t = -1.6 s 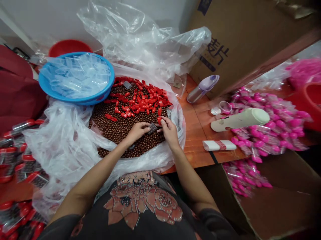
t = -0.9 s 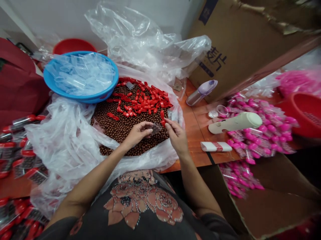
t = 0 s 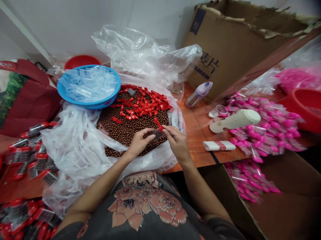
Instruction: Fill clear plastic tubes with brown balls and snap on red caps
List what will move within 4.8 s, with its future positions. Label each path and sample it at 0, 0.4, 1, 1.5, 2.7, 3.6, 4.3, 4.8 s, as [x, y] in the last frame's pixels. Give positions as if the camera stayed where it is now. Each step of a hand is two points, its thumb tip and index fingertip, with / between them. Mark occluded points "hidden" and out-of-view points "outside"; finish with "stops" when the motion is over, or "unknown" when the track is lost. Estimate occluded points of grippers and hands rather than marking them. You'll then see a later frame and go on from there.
clear plastic tube: [157, 133] [157, 134] [156, 136] [147, 146] [155, 147] [84, 167] hidden hidden
red cap: [159, 125] [157, 125] [156, 126] [146, 137] [154, 139] [82, 159] hidden hidden
red cap: [117, 121] [117, 121] [117, 121] [117, 121] [117, 121] [117, 121] [119, 125] [100, 140]
left hand: [155, 136]/[157, 130] [155, 136]/[156, 131] [157, 136]/[155, 132] [141, 125]/[156, 134] [150, 132]/[153, 132] [73, 154]/[81, 148] [26, 166]/[18, 159] [63, 162]/[48, 155]
right hand: [164, 130]/[160, 125] [163, 133]/[158, 127] [154, 140]/[158, 125] [145, 150]/[146, 135] [153, 150]/[153, 133] [100, 170]/[87, 153] [121, 129]/[119, 129] [102, 165]/[98, 148]

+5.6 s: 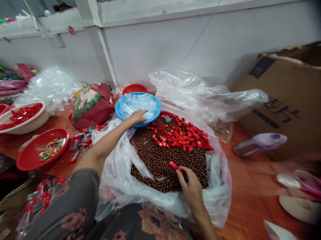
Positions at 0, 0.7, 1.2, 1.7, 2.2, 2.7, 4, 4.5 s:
clear plastic tube: hidden [159, 155] [173, 156] [180, 156] [184, 158] [185, 160] [177, 172] [165, 169]
red cap: [175, 166] [187, 162] [200, 174] [199, 170] [199, 171] [198, 161] [179, 164] [170, 162]
left hand: [146, 119]/[147, 113] [161, 159]/[163, 151] [176, 159]/[175, 156] [182, 161]/[182, 156] [186, 161]/[186, 157] [185, 165]/[184, 157] [177, 158]/[183, 166] [165, 153]/[172, 156]
right hand: [179, 170]/[179, 167] [189, 168]/[188, 158] [197, 176]/[197, 172] [202, 172]/[198, 166] [200, 174]/[198, 167] [201, 165]/[200, 157] [171, 176]/[178, 160] [184, 166]/[181, 159]

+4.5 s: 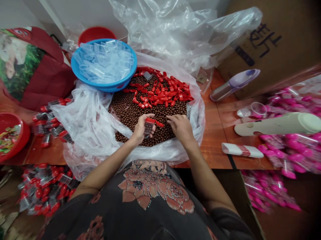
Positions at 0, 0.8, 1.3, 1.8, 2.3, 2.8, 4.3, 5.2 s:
clear plastic tube: [148, 129] [153, 134] [151, 133] [154, 135] [147, 137] [134, 135] [64, 112] hidden
red cap: [152, 121] [153, 126] [156, 126] [155, 126] [147, 130] [134, 127] [67, 105] hidden
left hand: [146, 114]/[154, 115] [150, 120]/[158, 118] [150, 118]/[158, 115] [149, 115]/[161, 119] [144, 124]/[151, 123] [133, 121]/[140, 120] [76, 110]/[69, 101] [103, 82]/[108, 78]
right hand: [166, 122]/[163, 116] [156, 124]/[155, 124] [157, 134]/[157, 121] [149, 140]/[154, 120] [142, 142]/[143, 128] [134, 141]/[133, 123] [131, 141]/[125, 123] [146, 137]/[141, 128]

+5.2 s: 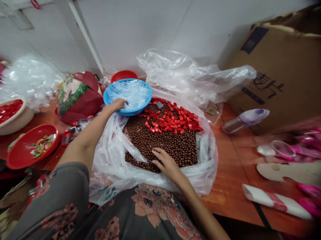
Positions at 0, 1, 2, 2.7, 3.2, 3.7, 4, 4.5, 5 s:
clear plastic tube: hidden [148, 132] [169, 141] [175, 141] [170, 141] [167, 144] [166, 147] [165, 151] [163, 149]
red cap: hidden hidden [184, 141] [185, 152] [189, 144] [180, 142] [175, 142] [177, 145] [172, 145]
clear plastic tube: hidden [163, 130] [139, 134] stops
left hand: [124, 107]/[128, 104] [150, 133]/[149, 128] [169, 142]/[170, 140] [175, 142]/[175, 138] [171, 145]/[171, 138] [166, 148]/[167, 140] [165, 151]/[167, 142] [163, 157]/[165, 147] [163, 155]/[163, 147]
right hand: [154, 161]/[150, 151] [166, 134]/[166, 132] [191, 144]/[188, 142] [183, 152]/[182, 148] [187, 147]/[188, 140] [182, 144]/[181, 136] [175, 144]/[173, 138] [178, 147]/[176, 141] [175, 148]/[172, 139]

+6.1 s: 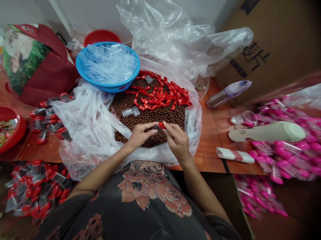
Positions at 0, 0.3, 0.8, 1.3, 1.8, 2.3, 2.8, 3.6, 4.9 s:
clear plastic tube: [157, 127] [156, 130] [155, 135] [154, 137] [143, 140] hidden hidden hidden hidden
red cap: [161, 125] [160, 127] [164, 129] [155, 128] [145, 133] hidden hidden hidden hidden
clear plastic tube: [127, 113] [127, 113] [127, 113] [127, 113] [127, 113] [127, 113] [127, 113] [152, 117] [158, 121]
red cap: hidden hidden hidden hidden hidden hidden [143, 107] [170, 122] [188, 126]
left hand: [158, 131]/[160, 122] [159, 132]/[161, 123] [159, 128]/[161, 120] [152, 121]/[161, 130] [146, 126]/[151, 133] [42, 86]/[40, 87] [128, 117]/[131, 109] [153, 115]/[149, 116] [159, 123]/[160, 121]
right hand: [165, 132]/[162, 121] [164, 134]/[161, 124] [165, 130]/[168, 120] [147, 141]/[154, 124] [139, 146]/[142, 129] [152, 119]/[150, 115] [145, 109]/[141, 105] [172, 124]/[170, 122] [186, 123]/[182, 122]

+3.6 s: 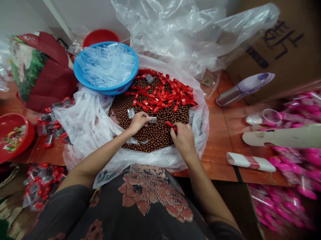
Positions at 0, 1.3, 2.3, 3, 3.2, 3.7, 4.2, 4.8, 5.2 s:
clear plastic tube: [151, 120] [158, 124] [170, 124] [174, 128] [170, 129] [168, 132] [151, 133] [151, 138] [154, 142]
red cap: [171, 125] [190, 131] [185, 129] [184, 125] [176, 125] [172, 126] [158, 127] [157, 133] [156, 133]
left hand: [153, 118]/[149, 118] [158, 127]/[160, 124] [169, 127]/[172, 123] [170, 131]/[175, 124] [168, 133]/[173, 126] [168, 136]/[168, 127] [152, 120]/[161, 121] [152, 125]/[160, 122] [155, 124]/[164, 125]
right hand: [173, 128]/[171, 125] [187, 128]/[184, 126] [187, 131]/[185, 124] [186, 130]/[186, 121] [180, 130]/[177, 121] [163, 138]/[172, 121] [168, 131]/[167, 120] [168, 129]/[167, 124] [158, 136]/[154, 132]

